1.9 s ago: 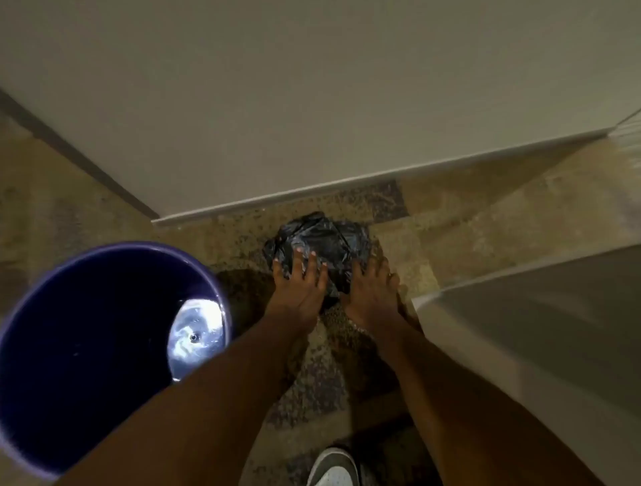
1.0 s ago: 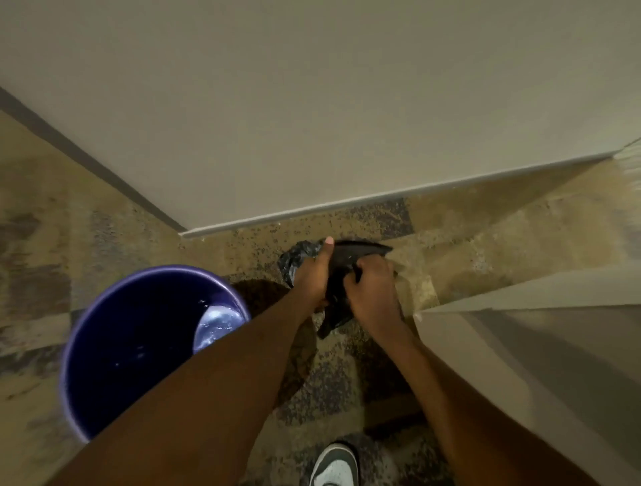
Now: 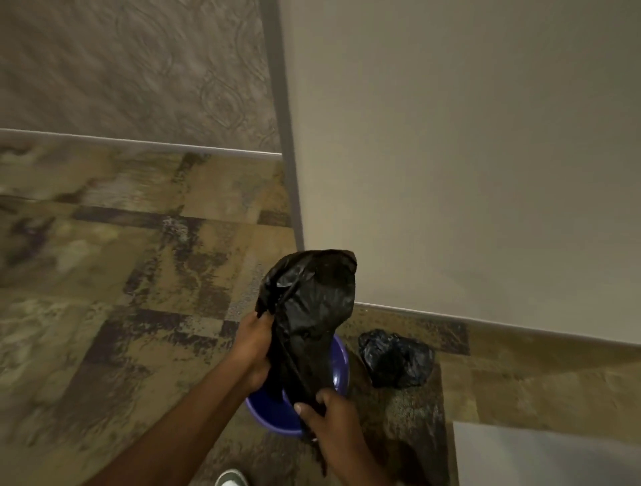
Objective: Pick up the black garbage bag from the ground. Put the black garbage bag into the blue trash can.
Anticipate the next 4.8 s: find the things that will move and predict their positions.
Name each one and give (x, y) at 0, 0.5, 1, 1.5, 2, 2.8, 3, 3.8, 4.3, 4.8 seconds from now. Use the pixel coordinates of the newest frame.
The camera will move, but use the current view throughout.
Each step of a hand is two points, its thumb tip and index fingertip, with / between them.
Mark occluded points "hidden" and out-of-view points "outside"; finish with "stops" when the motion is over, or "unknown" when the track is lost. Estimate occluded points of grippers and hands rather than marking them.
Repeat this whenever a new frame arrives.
black garbage bag: (306, 316) (238, 361) outside (216, 467) (239, 417) (240, 376) (250, 388) outside (222, 444) (255, 421)
left hand: (279, 311)/(294, 308) (200, 325)/(220, 331) outside/(240, 467) (186, 425)/(208, 414) (213, 370)/(213, 386) (239, 456)/(221, 393) (201, 403)/(217, 392) (242, 394)/(243, 391) (204, 374)/(199, 371) (227, 335)/(225, 340)
right hand: (293, 402)/(312, 414) outside (232, 442)/(243, 460) (250, 453)/(259, 424) (303, 398)/(293, 393) (282, 356)/(256, 357) (307, 349)/(306, 350) (201, 433)/(218, 421) (290, 407)/(299, 395) (328, 412)/(326, 400)

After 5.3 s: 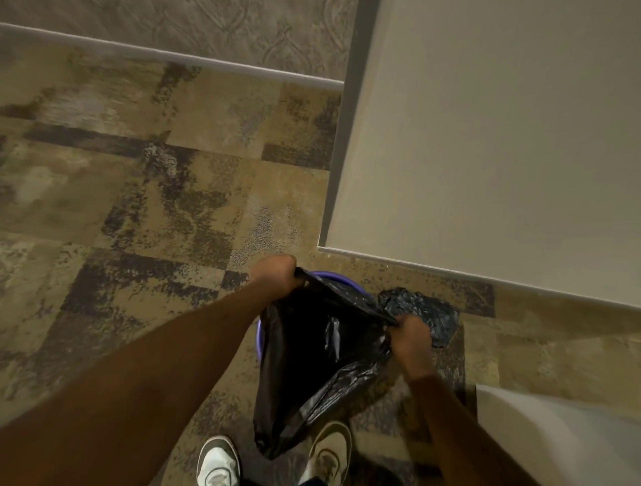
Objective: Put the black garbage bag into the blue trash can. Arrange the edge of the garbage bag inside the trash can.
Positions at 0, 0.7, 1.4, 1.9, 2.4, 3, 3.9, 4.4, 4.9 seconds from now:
black garbage bag: (316, 351) (328, 334) (324, 329) (325, 328) (319, 338) (315, 342) (317, 342) stops
left hand: (306, 280)/(289, 276) (301, 271)/(290, 278) (308, 268)/(288, 275) (292, 319)/(278, 331) (273, 337)/(273, 348) (251, 385)/(255, 365) (259, 375)/(269, 365) (247, 339)/(251, 330) (307, 355)/(307, 324)
right hand: (391, 330)/(389, 335) (370, 295)/(378, 311) (377, 299)/(381, 311) (364, 342)/(365, 360) (369, 382)/(366, 379) (351, 405)/(351, 394) (325, 428)/(328, 427) (375, 402)/(375, 395) (341, 354)/(352, 334)

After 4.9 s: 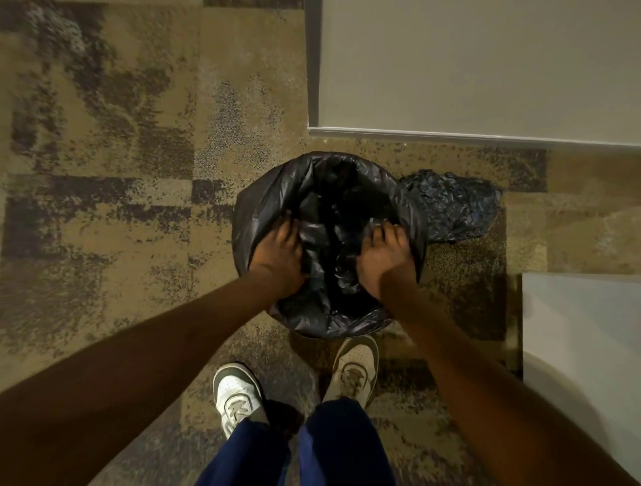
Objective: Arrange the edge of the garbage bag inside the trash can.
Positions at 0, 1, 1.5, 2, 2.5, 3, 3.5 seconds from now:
left hand: (313, 269)/(306, 228) (300, 179)/(278, 164) (236, 240)/(218, 257) (304, 338)/(303, 343) (304, 345)/(310, 341) (308, 290)/(281, 256) (298, 242)/(285, 203)
right hand: (360, 261)/(372, 233) (381, 179)/(382, 192) (400, 274)/(413, 280) (356, 333)/(359, 337) (355, 348)/(358, 339) (369, 288)/(405, 259) (372, 247)/(401, 216)

